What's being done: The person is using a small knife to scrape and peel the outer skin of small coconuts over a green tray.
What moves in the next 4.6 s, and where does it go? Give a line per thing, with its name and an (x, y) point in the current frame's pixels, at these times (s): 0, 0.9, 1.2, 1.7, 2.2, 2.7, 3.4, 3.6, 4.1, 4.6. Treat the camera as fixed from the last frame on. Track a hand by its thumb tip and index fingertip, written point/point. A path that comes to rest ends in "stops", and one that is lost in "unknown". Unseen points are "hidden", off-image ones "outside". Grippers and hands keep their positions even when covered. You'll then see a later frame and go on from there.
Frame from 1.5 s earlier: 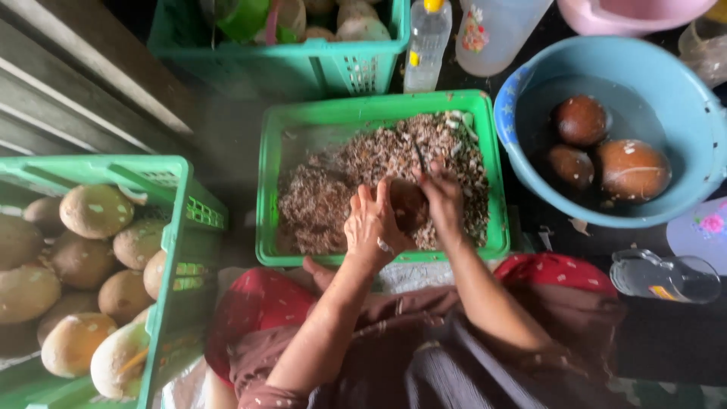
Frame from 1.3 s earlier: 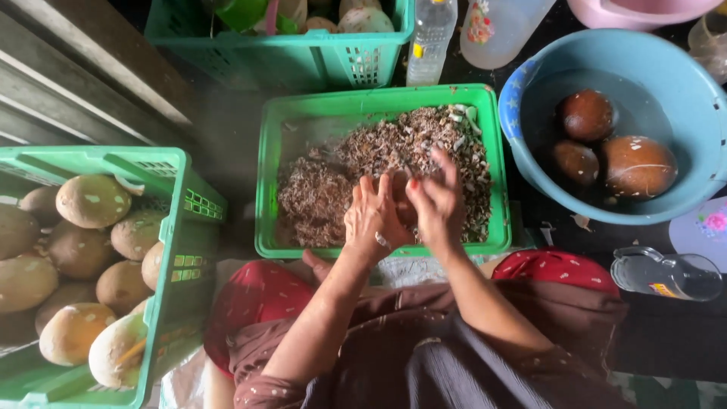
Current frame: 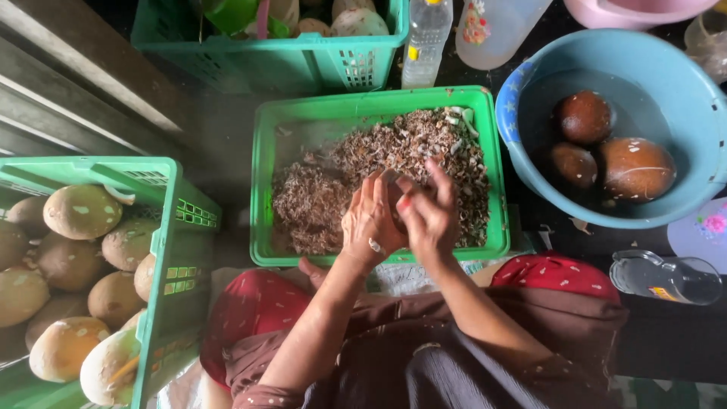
small brown coconut, partly peeled: (394, 202) (397, 200) (399, 203) (392, 198) (409, 205) (394, 192) (399, 200) (402, 197) (390, 199) (388, 199)
small dark peeling knife: (394, 189) (377, 203) (403, 178) (378, 194) (422, 156) (375, 193) (398, 171) (422, 151) (370, 201) (402, 163)
left hand: (406, 227)/(390, 171) (411, 221)/(395, 169) (412, 231)/(397, 170) (411, 218)/(400, 176) (405, 232)/(405, 174) (409, 214)/(397, 164) (410, 227)/(397, 173) (404, 232)/(400, 167) (400, 222)/(391, 168) (402, 228)/(390, 166)
right hand: (402, 197)/(398, 183) (389, 211)/(387, 197) (406, 193)/(403, 190) (388, 203)/(388, 186) (414, 175)/(409, 175) (391, 201)/(388, 186) (399, 187)/(398, 186) (419, 172)/(411, 173) (382, 211)/(380, 193) (399, 179)/(398, 192)

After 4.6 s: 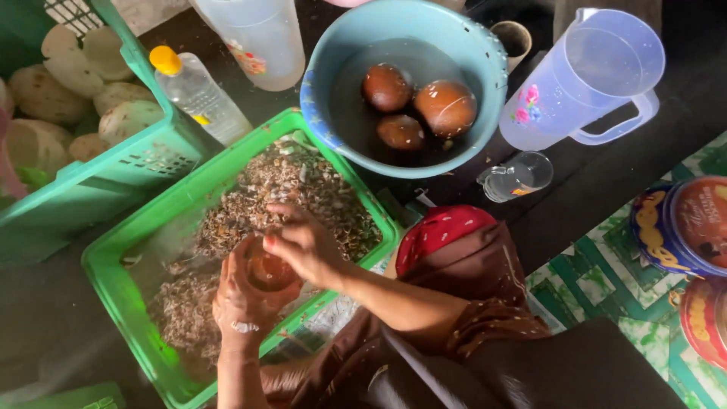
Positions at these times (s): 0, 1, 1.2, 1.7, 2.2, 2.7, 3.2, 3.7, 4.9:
small dark peeling knife: (257, 231) (260, 204) (259, 204) (256, 204) (258, 204) (258, 203) (256, 203) (259, 208) (260, 209)
right hand: (261, 247)/(272, 256) (269, 226)/(275, 237) (270, 226)/(275, 237) (269, 226)/(267, 226) (269, 228)/(266, 223) (270, 226)/(268, 229) (268, 225)/(266, 228) (274, 221)/(276, 239) (276, 222)/(281, 242)

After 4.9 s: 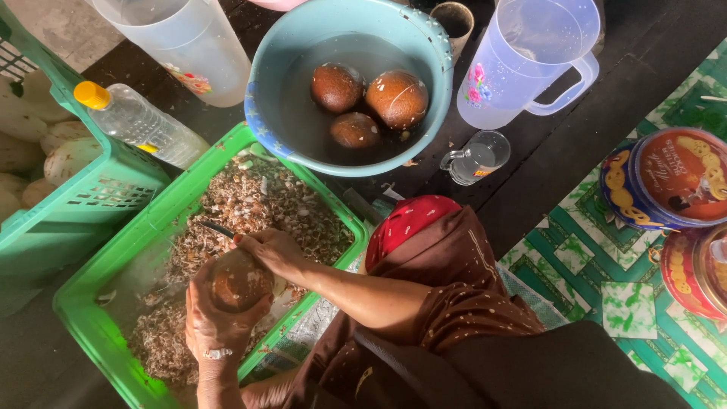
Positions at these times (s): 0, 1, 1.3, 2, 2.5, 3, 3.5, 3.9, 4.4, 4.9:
small brown coconut, partly peeled: (240, 282) (250, 271) (251, 275) (249, 277) (252, 275) (238, 290) (241, 277) (241, 275) (237, 286) (241, 284)
small dark peeling knife: (219, 229) (235, 234) (233, 227) (233, 267) (218, 224) (186, 286) (220, 217) (216, 227) (209, 234) (215, 230)
right hand: (238, 240)/(246, 261) (237, 244)/(235, 245) (239, 243)/(233, 240) (235, 274)/(228, 271) (224, 243)/(213, 243) (212, 294)/(204, 288) (231, 235)/(232, 247) (228, 237)/(215, 239) (230, 254)/(225, 255) (229, 250)/(231, 255)

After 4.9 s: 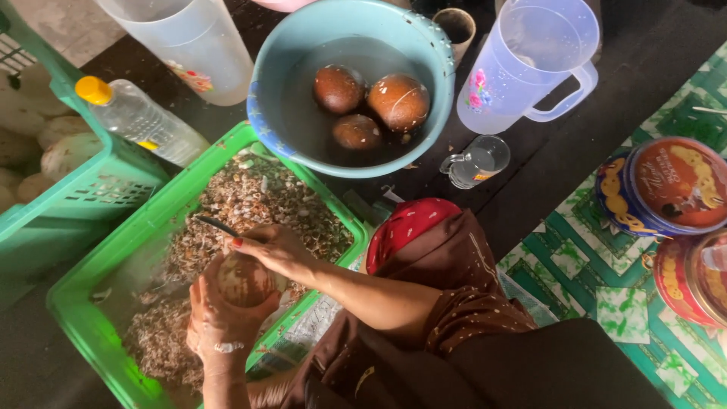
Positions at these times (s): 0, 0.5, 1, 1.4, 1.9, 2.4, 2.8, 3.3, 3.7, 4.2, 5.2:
small brown coconut, partly peeled: (244, 281) (247, 278) (249, 276) (257, 279) (262, 279) (257, 277) (258, 280) (265, 273) (257, 279) (265, 276) (251, 278)
small dark peeling knife: (219, 226) (223, 223) (231, 238) (238, 251) (232, 230) (235, 287) (232, 258) (236, 217) (233, 250) (243, 221) (217, 264)
left hand: (275, 298)/(219, 258) (277, 296)/(222, 254) (283, 299)/(219, 257) (293, 291)/(229, 258) (282, 297)/(236, 262) (277, 291)/(243, 261) (282, 294)/(240, 263) (281, 294)/(235, 257) (295, 291)/(236, 256) (286, 295)/(240, 253) (264, 278)/(233, 248)
right hand: (233, 246)/(234, 252) (240, 246)/(239, 245) (224, 238)/(233, 235) (245, 262)/(243, 264) (242, 251)/(237, 242) (247, 291)/(233, 279) (241, 273)/(238, 263) (235, 234)/(230, 233) (233, 261)/(235, 262) (249, 242)/(243, 238) (236, 273)/(231, 263)

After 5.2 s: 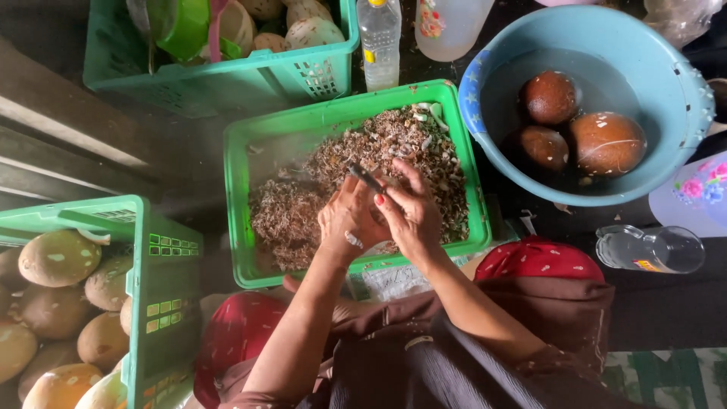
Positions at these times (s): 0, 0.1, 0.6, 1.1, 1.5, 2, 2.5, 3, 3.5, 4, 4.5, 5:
small brown coconut, partly peeled: (379, 207) (386, 205) (384, 204) (380, 203) (379, 204) (370, 208) (372, 207) (372, 210) (369, 229) (371, 215) (376, 224) (367, 221)
small dark peeling knife: (366, 178) (399, 153) (399, 146) (398, 145) (394, 144) (381, 147) (380, 144) (380, 148) (382, 158) (384, 167) (392, 166) (380, 162)
left hand: (389, 214)/(382, 173) (402, 236)/(380, 174) (391, 239)/(378, 175) (393, 229)/(371, 169) (391, 230)/(374, 172) (378, 234)/(366, 177) (385, 232)/(368, 175) (386, 233)/(367, 178) (376, 259)/(356, 209) (385, 248)/(356, 187) (387, 256)/(364, 198) (384, 253)/(359, 190)
right hand: (377, 195)/(375, 185) (395, 168)/(389, 162) (393, 161)/(392, 156) (396, 167)/(391, 160) (391, 166)/(390, 179) (381, 171)/(375, 171) (380, 169)/(375, 168) (379, 171)/(373, 171) (381, 197)/(380, 191) (385, 185)/(373, 186) (390, 185)/(385, 175) (376, 183)/(369, 176)

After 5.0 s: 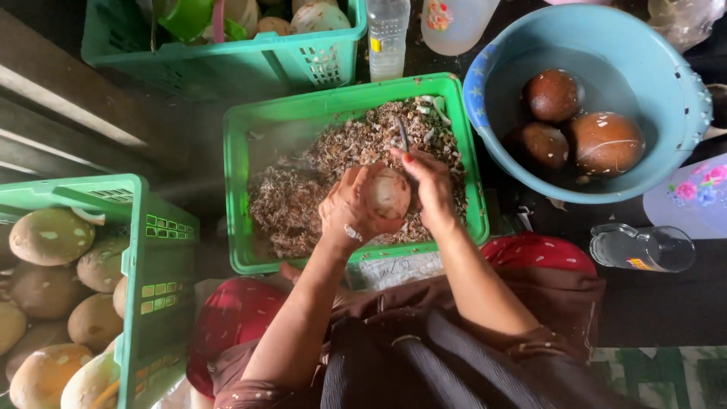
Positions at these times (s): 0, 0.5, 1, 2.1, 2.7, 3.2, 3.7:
small dark peeling knife: (403, 136) (376, 159) (422, 135) (348, 197) (391, 153) (400, 147) (400, 150)
left hand: (401, 227)/(379, 164) (399, 223)/(375, 164) (402, 218)/(376, 164) (396, 204)/(381, 161) (396, 231)/(381, 167) stops
right hand: (399, 157)/(390, 151) (378, 173)/(379, 177) (422, 148)/(413, 147) (364, 200)/(360, 186) (385, 165)/(384, 157) (397, 162)/(392, 161) (396, 163)/(399, 172)

